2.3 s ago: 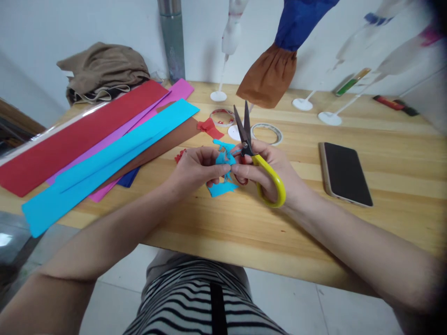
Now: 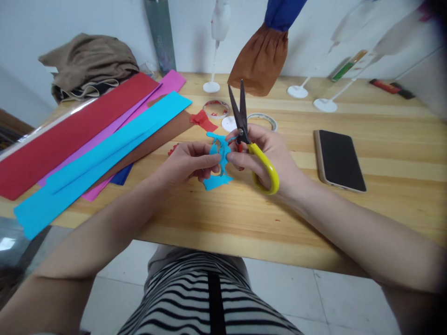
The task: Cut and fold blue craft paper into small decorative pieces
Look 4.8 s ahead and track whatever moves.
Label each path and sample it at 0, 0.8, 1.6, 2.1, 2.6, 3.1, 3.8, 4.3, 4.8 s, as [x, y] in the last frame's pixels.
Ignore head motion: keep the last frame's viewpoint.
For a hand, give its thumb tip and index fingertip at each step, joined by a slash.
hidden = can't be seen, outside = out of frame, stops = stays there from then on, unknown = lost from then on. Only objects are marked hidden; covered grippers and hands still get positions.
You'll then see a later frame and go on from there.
scissors with yellow and red handles: [247, 144] [241, 143] [249, 108] [240, 120] [237, 125] [240, 126] [235, 128] stops
small light blue paper cutout: [220, 154] [217, 151] [215, 130] [214, 134] [212, 137] [212, 139] [211, 141] [209, 139] [209, 138]
left hand: [231, 159]/[217, 165] [234, 157]/[214, 172] [210, 98]/[213, 130] [224, 133]/[215, 144] [224, 137]/[213, 151] [206, 119]/[208, 145] [219, 128]/[210, 148] [224, 139]/[211, 153] [227, 143]/[210, 154]
right hand: [217, 161]/[233, 145] [214, 157]/[224, 143] [209, 123]/[224, 108] [208, 133]/[222, 122] [205, 140]/[220, 125] [210, 140]/[220, 126] [212, 143]/[219, 127] stops

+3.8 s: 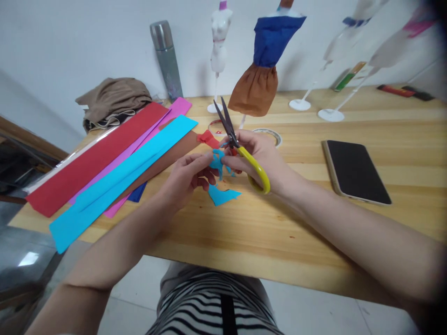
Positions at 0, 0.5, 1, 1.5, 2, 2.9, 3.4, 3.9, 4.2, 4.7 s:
scissors with yellow and red handles: [238, 148] [238, 149] [238, 148] [236, 151] [234, 155] [233, 158] [232, 158] [235, 155] stops
left hand: [223, 150]/[217, 166] [228, 160]/[218, 171] [231, 163]/[217, 172] [224, 155]/[213, 166] [224, 158]/[214, 167] [227, 162]/[215, 167] [216, 153]/[207, 163] [224, 160]/[215, 164] [224, 162]/[213, 163] [234, 167]/[218, 167]
right hand: [218, 163]/[224, 148] [217, 165]/[223, 149] [215, 164]/[224, 150] [206, 165]/[221, 149] [205, 171]/[219, 153] [201, 174]/[219, 158] [202, 175]/[217, 156] [203, 171]/[219, 156] [204, 172]/[218, 157] [211, 170]/[220, 152]

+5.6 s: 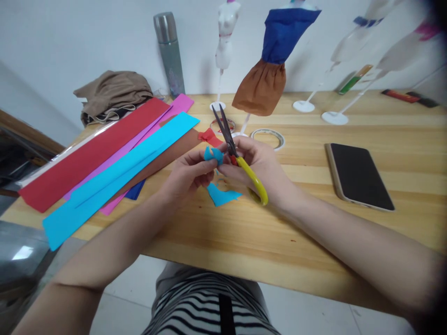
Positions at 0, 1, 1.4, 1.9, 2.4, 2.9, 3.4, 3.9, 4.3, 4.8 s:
scissors with yellow and red handles: [237, 157] [234, 156] [232, 151] [229, 160] [234, 168] [229, 171] [228, 169] [227, 169] [232, 166] [227, 169]
small light blue paper cutout: [214, 155] [207, 153] [203, 146] [200, 144] [197, 140] [195, 142] [197, 143] [197, 143] stops
left hand: [225, 160]/[218, 161] [223, 151]/[213, 160] [216, 144]/[204, 153] [210, 141]/[200, 151] [210, 138]/[197, 150] [207, 140]/[197, 149] [207, 141]/[198, 150] [208, 140]/[197, 150] [208, 139]/[197, 152] [207, 141]/[195, 148]
right hand: [209, 172]/[220, 156] [205, 170]/[218, 157] [217, 151]/[217, 159] [217, 160]/[215, 172] [212, 176]/[215, 172] [210, 178]/[222, 172] [208, 176]/[217, 168] [201, 173]/[218, 169] [204, 176]/[214, 170] [207, 181]/[218, 172]

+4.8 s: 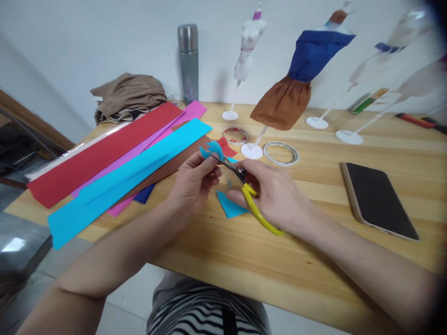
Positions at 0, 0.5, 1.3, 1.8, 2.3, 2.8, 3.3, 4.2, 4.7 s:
left hand: [228, 150]/[214, 156] [229, 150]/[214, 158] [227, 150]/[213, 158] [226, 148]/[214, 158] [227, 149]/[214, 158] [226, 148]/[213, 157] [226, 146]/[211, 157] [218, 141]/[213, 155] [226, 148]/[213, 157]
right hand: [223, 191]/[234, 182] [221, 188]/[234, 181] [217, 181]/[230, 177] [218, 180]/[230, 177] [222, 181]/[231, 178] [220, 177]/[232, 179] [220, 179]/[230, 179] [214, 182]/[229, 185] [218, 182]/[227, 183]

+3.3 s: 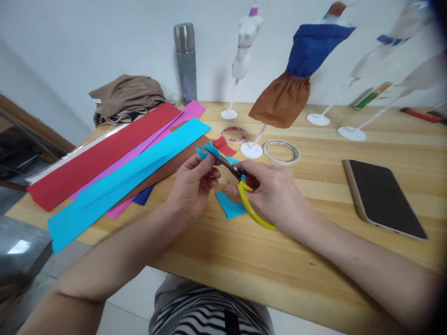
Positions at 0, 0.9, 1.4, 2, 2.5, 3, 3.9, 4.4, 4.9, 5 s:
left hand: [223, 146]/[209, 158] [216, 141]/[211, 155] [224, 148]/[211, 158] [223, 147]/[211, 161] stops
right hand: [218, 179]/[229, 179] [212, 183]/[228, 186] [216, 183]/[226, 184] [212, 190]/[225, 189] [214, 188]/[222, 189] [214, 187]/[223, 189] [213, 188]/[227, 195] [216, 188]/[229, 193] stops

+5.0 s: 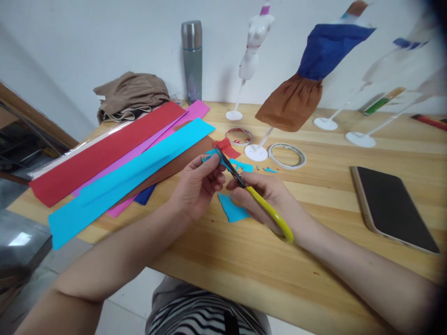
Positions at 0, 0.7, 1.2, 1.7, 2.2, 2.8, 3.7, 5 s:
scissors with yellow and red handles: [246, 186] [262, 187] [274, 211] stops
small light blue paper cutout: [212, 156] [225, 165] [243, 181] [239, 180] [239, 175] [231, 175] [208, 188] [208, 188]
V-shaped light blue paper scrap: [233, 211] [233, 211] [233, 211] [233, 211] [233, 211] [233, 211] hidden [233, 187]
red paper scrap: [228, 148] [228, 148] [228, 148] [228, 148] [228, 148] [228, 148] [228, 148] [232, 138]
left hand: [228, 146]/[214, 164] [248, 160]/[224, 169] [271, 191]/[241, 189] [263, 192]/[242, 189] [259, 179]/[244, 183] [240, 175]/[227, 176] [206, 177]/[203, 184] [226, 133]/[222, 134]
right hand: [221, 191]/[234, 197] [260, 193]/[259, 190] [239, 188]/[251, 196] [231, 178]/[250, 185] [241, 168]/[247, 174] [233, 176]/[239, 179] unknown

